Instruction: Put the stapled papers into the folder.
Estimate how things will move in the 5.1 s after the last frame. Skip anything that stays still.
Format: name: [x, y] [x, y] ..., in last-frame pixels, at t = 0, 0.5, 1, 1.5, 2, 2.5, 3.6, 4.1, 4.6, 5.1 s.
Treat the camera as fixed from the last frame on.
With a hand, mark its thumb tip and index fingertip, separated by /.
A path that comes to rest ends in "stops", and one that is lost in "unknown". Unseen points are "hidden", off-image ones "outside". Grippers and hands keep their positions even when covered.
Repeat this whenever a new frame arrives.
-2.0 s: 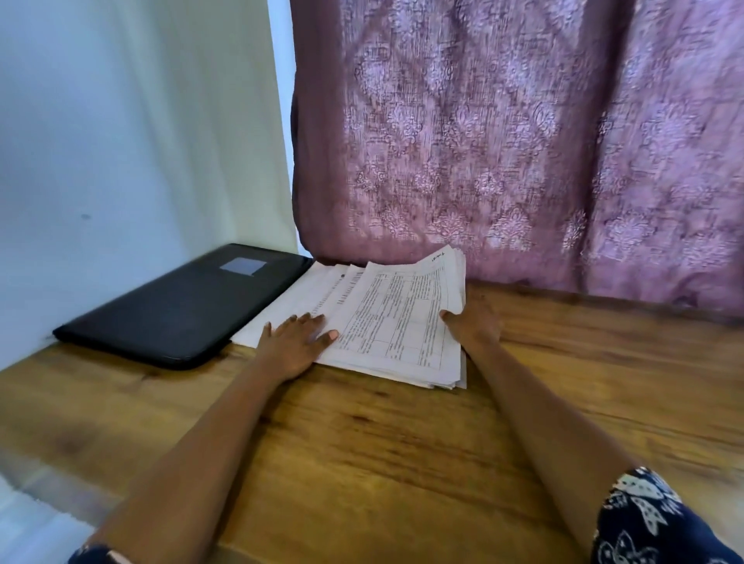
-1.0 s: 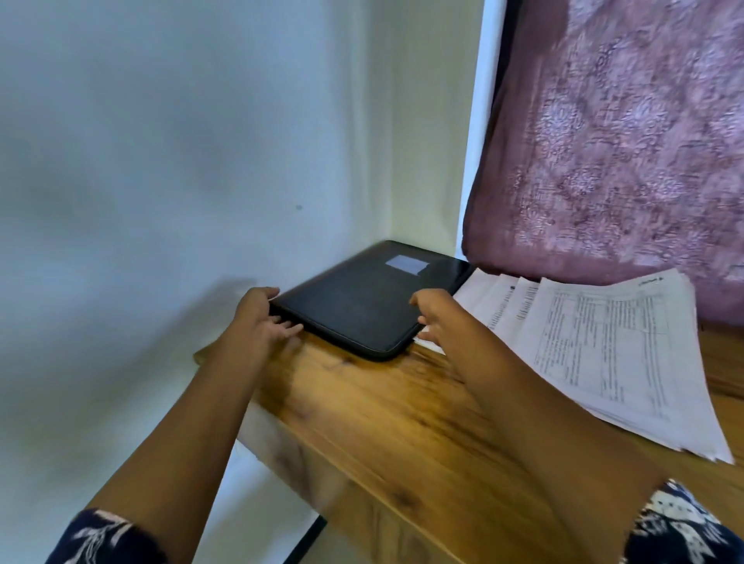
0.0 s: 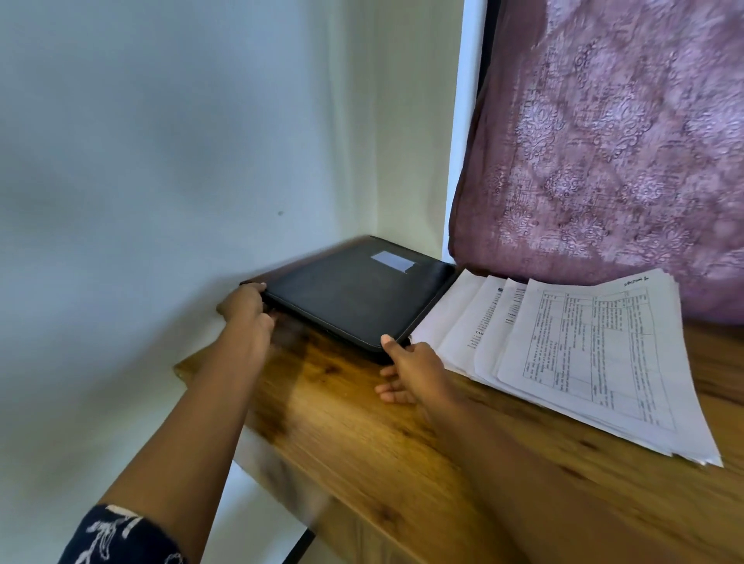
black zip folder with brown spine: [355, 291] [343, 306] [345, 301] [579, 335] outside outside outside outside outside outside
stack of printed papers: [575, 347] [575, 347] [575, 347] [575, 347] [575, 347] [544, 350] [480, 324] [499, 341] stops
left hand: [267, 289]/[252, 287] [246, 308]/[238, 306] [238, 320]/[251, 323] [502, 397]/[505, 375] outside [644, 399]/[563, 345] [453, 350]/[419, 317] outside outside outside
right hand: [384, 338]/[401, 345] [400, 373]/[405, 352] [468, 410]/[459, 381] outside outside outside [478, 393]/[488, 357] outside outside outside

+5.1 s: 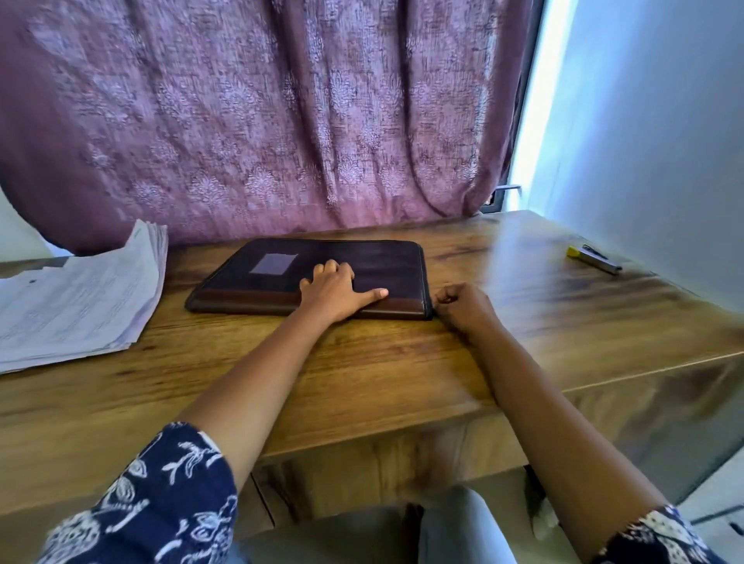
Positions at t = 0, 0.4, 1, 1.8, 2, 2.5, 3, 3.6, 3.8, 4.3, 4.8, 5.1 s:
black zip folder with brown spine: [320, 274] [321, 276] [318, 293] [334, 323] [323, 320] [305, 334] [290, 351] [278, 375] [271, 380] [305, 338] [350, 306] [390, 292]
left hand: [386, 289]/[350, 276] [389, 294]/[364, 272] [355, 305]/[332, 283] [302, 335]/[311, 304] [311, 296]/[299, 282] [321, 308]/[308, 281] [302, 325]/[311, 290] [312, 323]/[322, 285] [311, 323]/[323, 285] [335, 288]/[319, 263] [306, 308]/[300, 280] [340, 301]/[324, 277]
right hand: [434, 308]/[434, 311] [430, 299]/[433, 303] [430, 274]/[430, 279] [410, 297]/[404, 296] [395, 300]/[392, 300] [380, 277]/[383, 279] [399, 279]/[394, 277] [393, 294]/[387, 292] [372, 276]/[366, 274] [389, 259]/[392, 263] [386, 290]/[410, 269] [435, 273]/[456, 268]

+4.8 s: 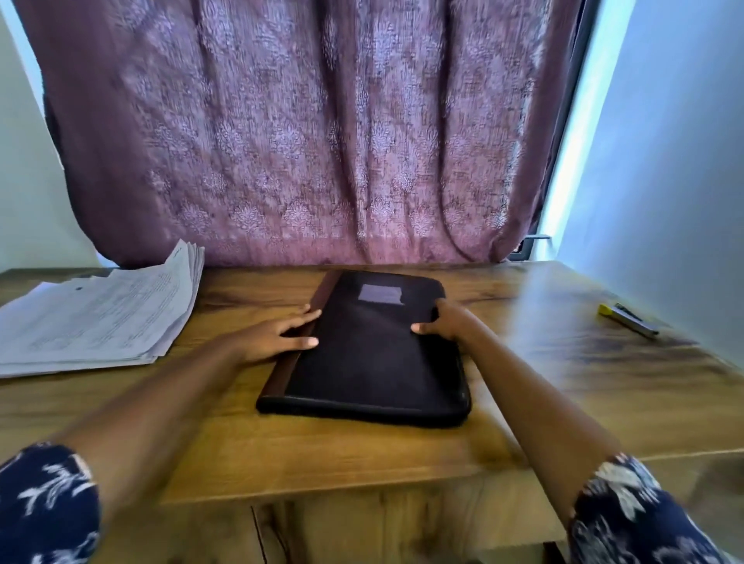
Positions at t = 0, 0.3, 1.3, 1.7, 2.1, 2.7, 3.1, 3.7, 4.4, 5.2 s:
black zip folder with brown spine: [370, 343] [411, 333] [379, 338] [371, 342] [364, 348] [362, 349] [278, 376] stops
sheet with human figure drawing: hidden hidden hidden hidden hidden hidden hidden [11, 312] outside outside
left hand: [327, 342]/[324, 313] [360, 338]/[347, 312] [240, 191]/[291, 217] [209, 335]/[200, 317] [279, 335]/[264, 305] [338, 323]/[321, 304] [293, 326]/[292, 311] outside outside outside
right hand: [407, 331]/[432, 311] [458, 319]/[480, 315] [320, 289]/[305, 264] [282, 342]/[304, 285] [400, 298]/[398, 289] [482, 291]/[488, 282] [323, 328]/[324, 316] [118, 320]/[136, 298] [110, 336]/[125, 311] [46, 337]/[74, 313]

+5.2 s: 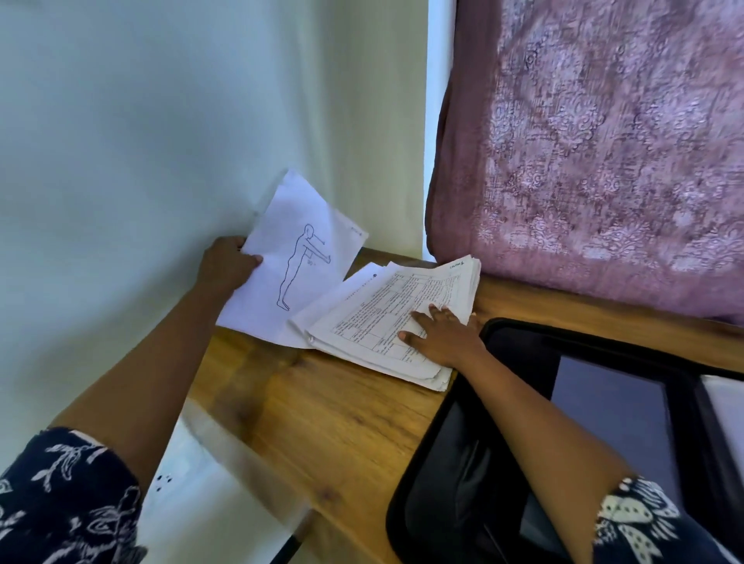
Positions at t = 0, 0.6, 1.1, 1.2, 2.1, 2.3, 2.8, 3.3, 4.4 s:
sheet with human figure drawing: [296, 265] [401, 237] outside outside outside outside outside outside outside
left hand: [260, 256]/[253, 252] [332, 214]/[332, 199] outside outside outside/[722, 372] [733, 390]/[724, 381] [710, 379]/[722, 377] outside outside
right hand: [400, 331]/[415, 308] [465, 274]/[464, 254] outside outside outside outside outside outside outside

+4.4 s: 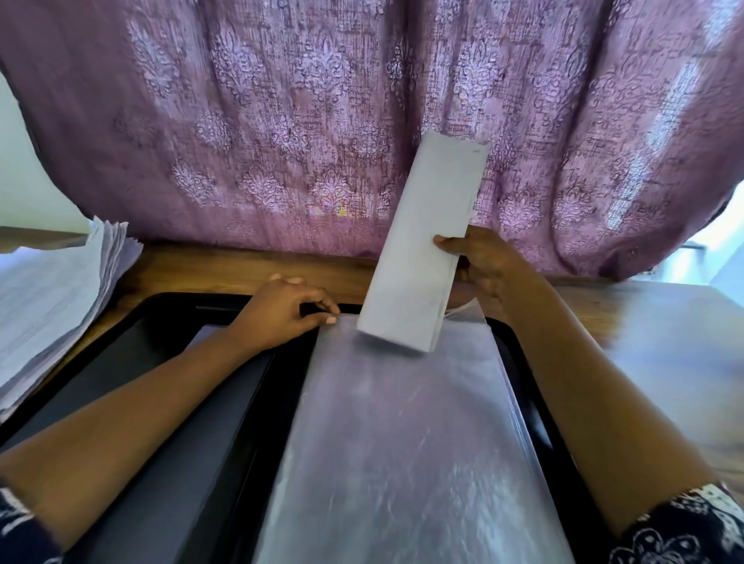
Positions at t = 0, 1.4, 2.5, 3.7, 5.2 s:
sheet with human figure drawing: [422, 242] [419, 280] [423, 312] [384, 322] [379, 338]
left hand: [337, 315]/[339, 308] [348, 313]/[344, 312] [393, 261]/[408, 259] [269, 348]/[268, 316] [304, 364]/[309, 324]
right hand: [433, 241]/[433, 233] [445, 250]/[435, 264] [444, 285]/[443, 287] [425, 401]/[428, 366] [384, 361]/[397, 313]

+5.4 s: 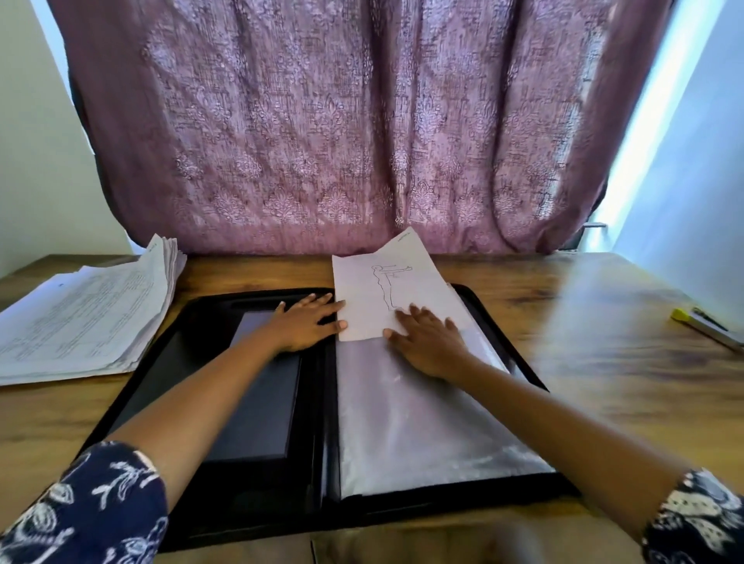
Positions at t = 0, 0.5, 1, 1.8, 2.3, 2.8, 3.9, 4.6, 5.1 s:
sheet with human figure drawing: [392, 291] [392, 290] [386, 290] [402, 334] [422, 374] [425, 385] [230, 383] [227, 406] [227, 406]
left hand: [345, 321]/[344, 300] [346, 304]/[340, 289] [330, 296]/[326, 284] [327, 294]/[322, 279] [328, 294]/[322, 280] [328, 295]/[323, 281] [176, 266]/[208, 289] [215, 366]/[213, 331] outside
right hand: [389, 329]/[400, 308] [380, 301]/[391, 289] [426, 280]/[440, 270] [359, 270]/[357, 271] [356, 269]/[367, 288] [370, 269]/[387, 285] [291, 384]/[275, 346] [281, 357]/[291, 325] [120, 322]/[130, 303]

